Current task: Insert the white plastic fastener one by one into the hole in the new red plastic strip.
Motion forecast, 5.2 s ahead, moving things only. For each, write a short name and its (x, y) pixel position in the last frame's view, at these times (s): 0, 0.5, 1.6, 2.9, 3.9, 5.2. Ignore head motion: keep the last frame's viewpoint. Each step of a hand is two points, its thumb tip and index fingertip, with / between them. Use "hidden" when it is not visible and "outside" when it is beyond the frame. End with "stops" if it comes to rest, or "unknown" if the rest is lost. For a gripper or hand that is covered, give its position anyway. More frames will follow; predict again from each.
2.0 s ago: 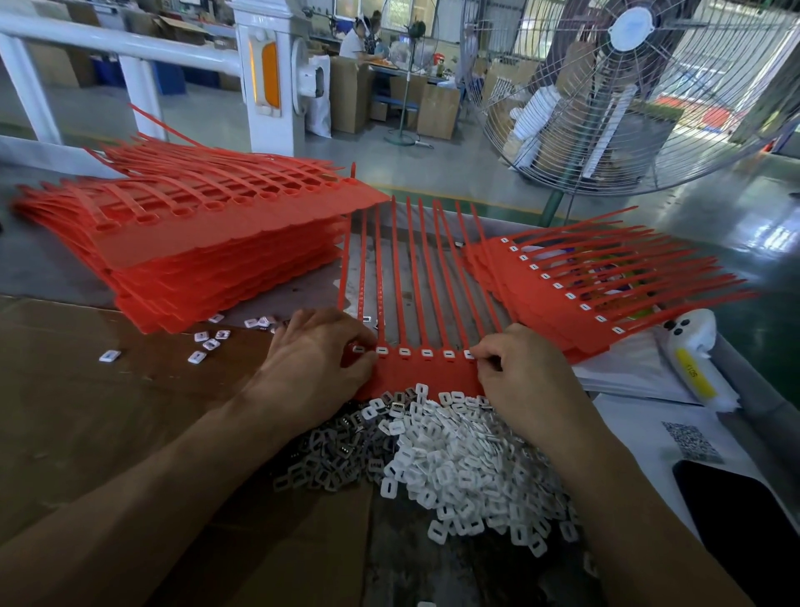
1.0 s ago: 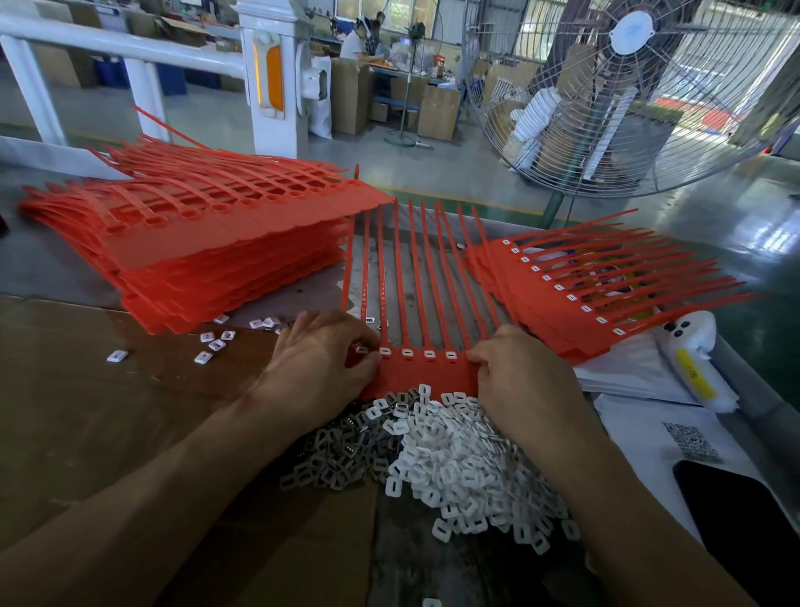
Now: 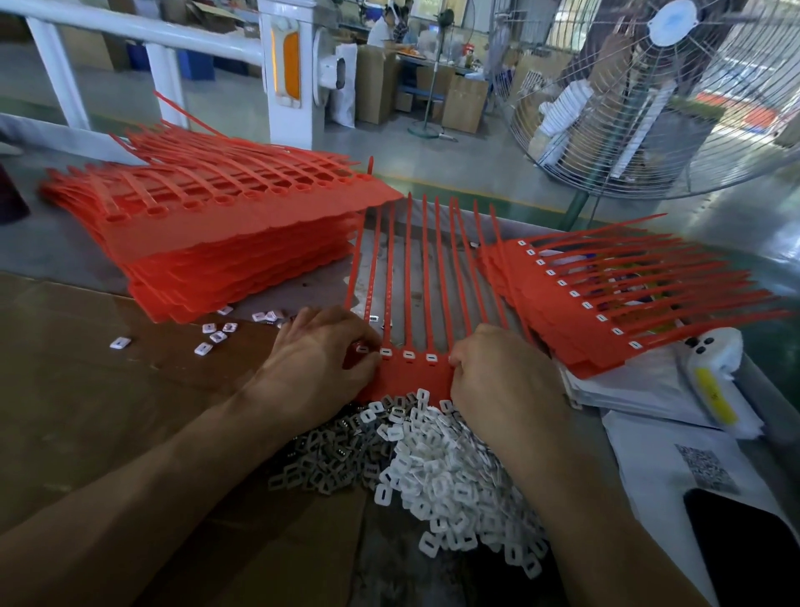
small white plastic fastener: hidden hidden hidden (478, 364) (504, 349) (500, 364)
right hand: (468, 354)/(451, 361) (471, 355)/(447, 360) (464, 391)/(460, 390) (481, 362)/(468, 351) (510, 338)/(504, 345) (520, 363)/(497, 350)

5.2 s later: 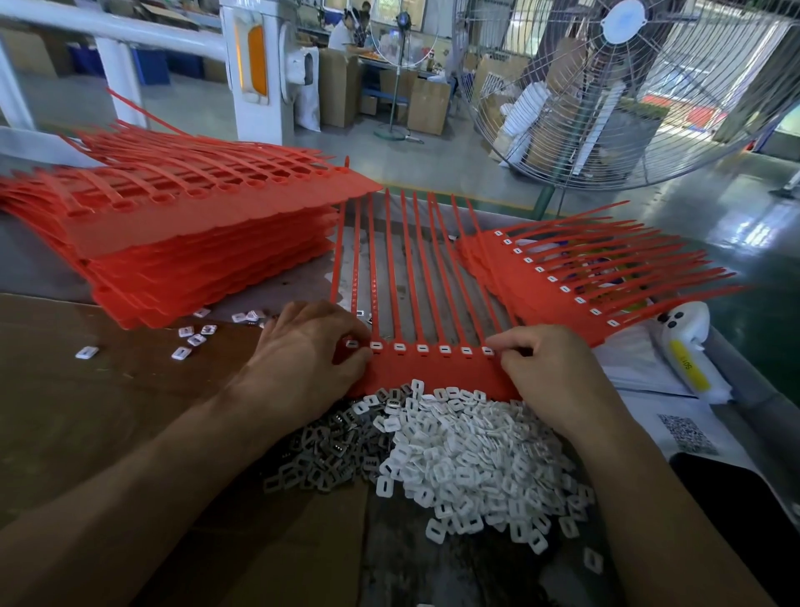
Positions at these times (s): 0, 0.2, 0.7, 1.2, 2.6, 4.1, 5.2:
small white plastic fastener: hidden hidden hidden hidden hidden (441, 349) (506, 322)
right hand: (507, 348)/(483, 337) (505, 349)/(480, 337) (497, 350)/(470, 349) (500, 350)/(476, 341) (470, 355)/(463, 350) (444, 346)/(439, 339) (516, 311)/(506, 322)

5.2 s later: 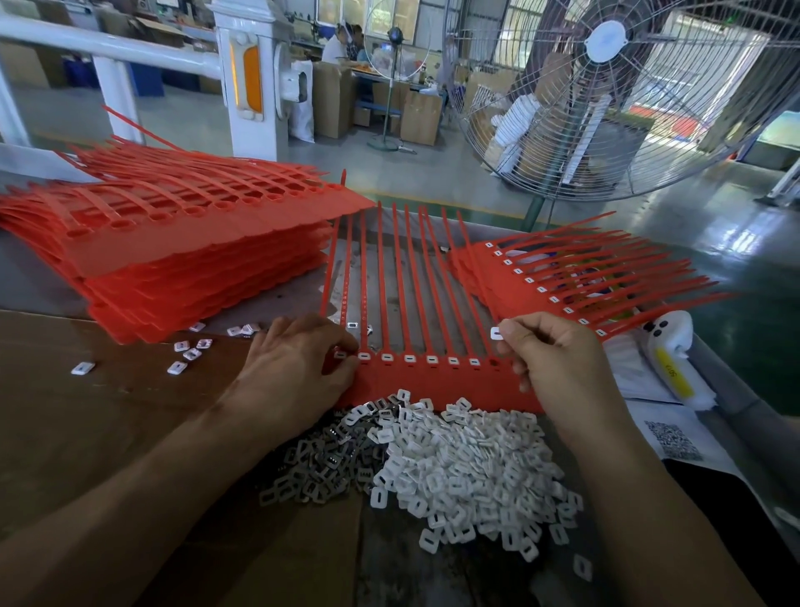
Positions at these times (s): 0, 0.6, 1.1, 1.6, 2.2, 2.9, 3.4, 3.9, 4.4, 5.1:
small white plastic fastener: (496, 333) (498, 352) (494, 351) (494, 351) (491, 354) (494, 358) stops
right hand: (506, 322)/(496, 333) (496, 343)/(494, 359) (491, 343)/(495, 367) (486, 342)/(506, 369) (481, 343)/(503, 368) (493, 342)/(496, 362) (485, 343)/(499, 373) (488, 346)/(497, 365) (519, 362)/(490, 353) (508, 364)/(496, 376)

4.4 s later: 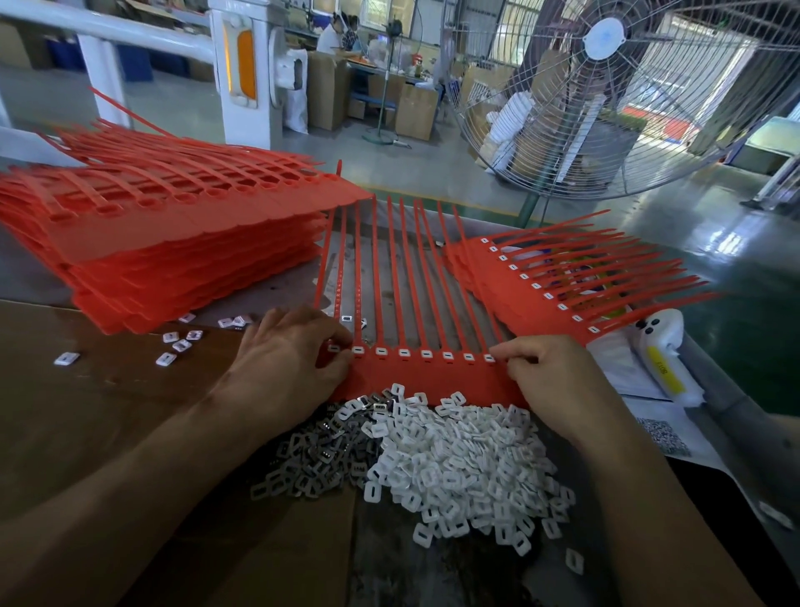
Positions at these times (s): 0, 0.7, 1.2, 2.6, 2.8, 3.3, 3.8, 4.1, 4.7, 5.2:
small white plastic fastener: hidden hidden hidden (456, 395) (454, 395) (460, 350) (453, 341) (450, 343) (531, 332) (520, 348)
right hand: (516, 357)/(487, 347) (505, 359)/(493, 370) (514, 358)/(483, 352) (457, 400)/(452, 392) (454, 394)/(450, 391) (462, 344)/(455, 336) (455, 346)/(447, 321) (454, 349)/(446, 325) (531, 330)/(523, 315) (523, 345)/(516, 332)

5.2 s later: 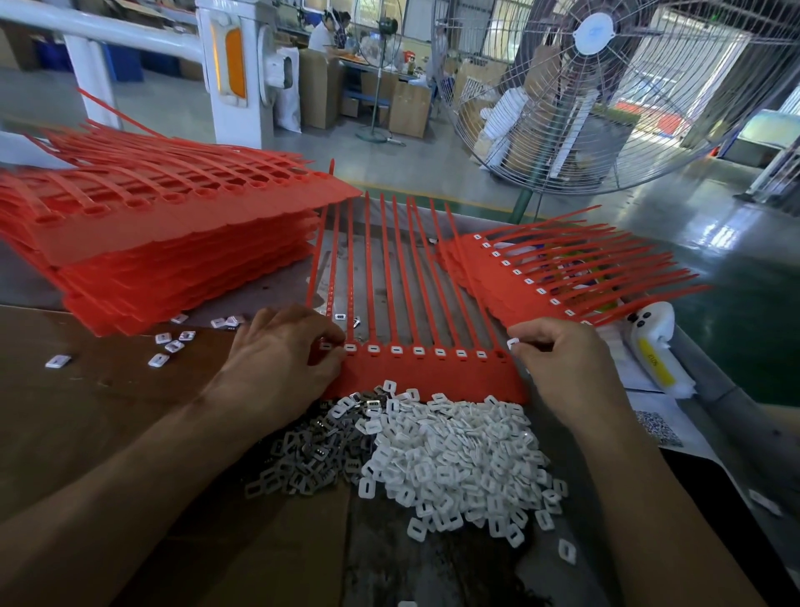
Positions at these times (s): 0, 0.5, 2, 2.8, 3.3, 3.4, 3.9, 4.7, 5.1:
small white plastic fastener: (512, 343) (501, 352) stops
right hand: (515, 340)/(508, 327) (503, 349)/(495, 335) (518, 360)/(497, 356) (517, 364)/(503, 367) (520, 350)/(497, 341) (518, 350)/(495, 342) (518, 365)/(502, 368) (423, 377)/(379, 362) (416, 385)/(364, 368)

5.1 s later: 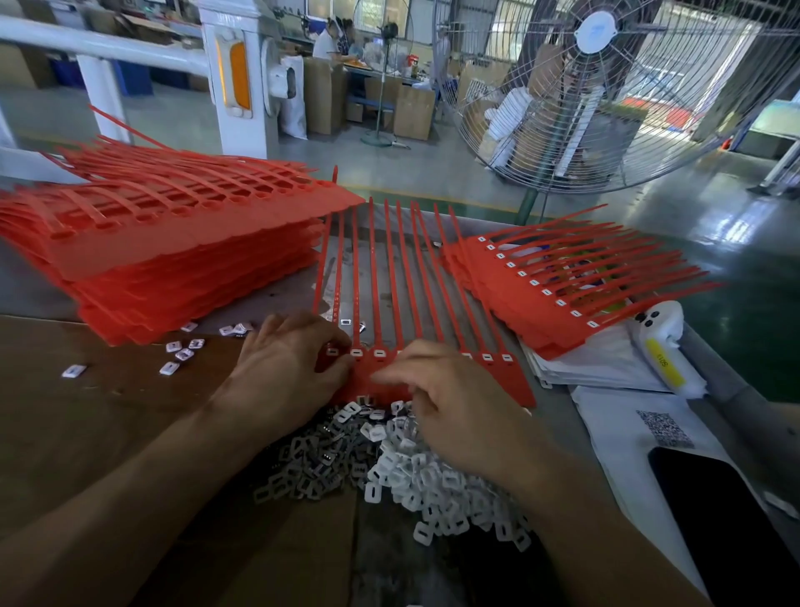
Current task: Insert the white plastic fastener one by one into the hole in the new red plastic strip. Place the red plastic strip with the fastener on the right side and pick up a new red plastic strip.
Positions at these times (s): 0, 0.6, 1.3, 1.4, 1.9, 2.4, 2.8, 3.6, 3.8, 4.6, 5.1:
red plastic strip of ten seal ties: (401, 345) (402, 345) (400, 345) (400, 346) (402, 346) (401, 347) (402, 347) (416, 337) (418, 336) (470, 276) (532, 268)
small white plastic fastener: (444, 355) (444, 355) (444, 355) (444, 355) (444, 355) (444, 355) (445, 356) (456, 344) (457, 346) (502, 292) (535, 281)
small white plastic fastener: (466, 355) (466, 355) (466, 355) (466, 355) (466, 355) (466, 355) (467, 355) (477, 338) (481, 342) (526, 295) (549, 291)
small white plastic fastener: (486, 357) (486, 357) (486, 357) (486, 357) (487, 355) (488, 353) (488, 351) (501, 330) (504, 333) (552, 298) (564, 300)
small white plastic fastener: (506, 358) (506, 358) (506, 358) (506, 358) (506, 358) (506, 358) (508, 342) (525, 322) (529, 327) (579, 299) (582, 309)
left hand: (354, 352)/(354, 334) (353, 352)/(353, 334) (353, 352)/(353, 334) (353, 353)/(353, 335) (349, 351)/(331, 305) (348, 354)/(314, 339) (347, 347)/(312, 338) (335, 337)/(336, 316) (335, 334)/(338, 313) (328, 335)/(345, 285) (341, 333)/(352, 305)
right hand: (419, 389)/(367, 373) (428, 384)/(389, 399) (412, 380)/(388, 358) (403, 381)/(385, 356) (487, 343)/(486, 340) (489, 352)/(514, 359) (502, 336)/(513, 328) (488, 330)/(484, 330) (487, 335)/(483, 335) (544, 293)/(539, 300) (539, 312)/(547, 292)

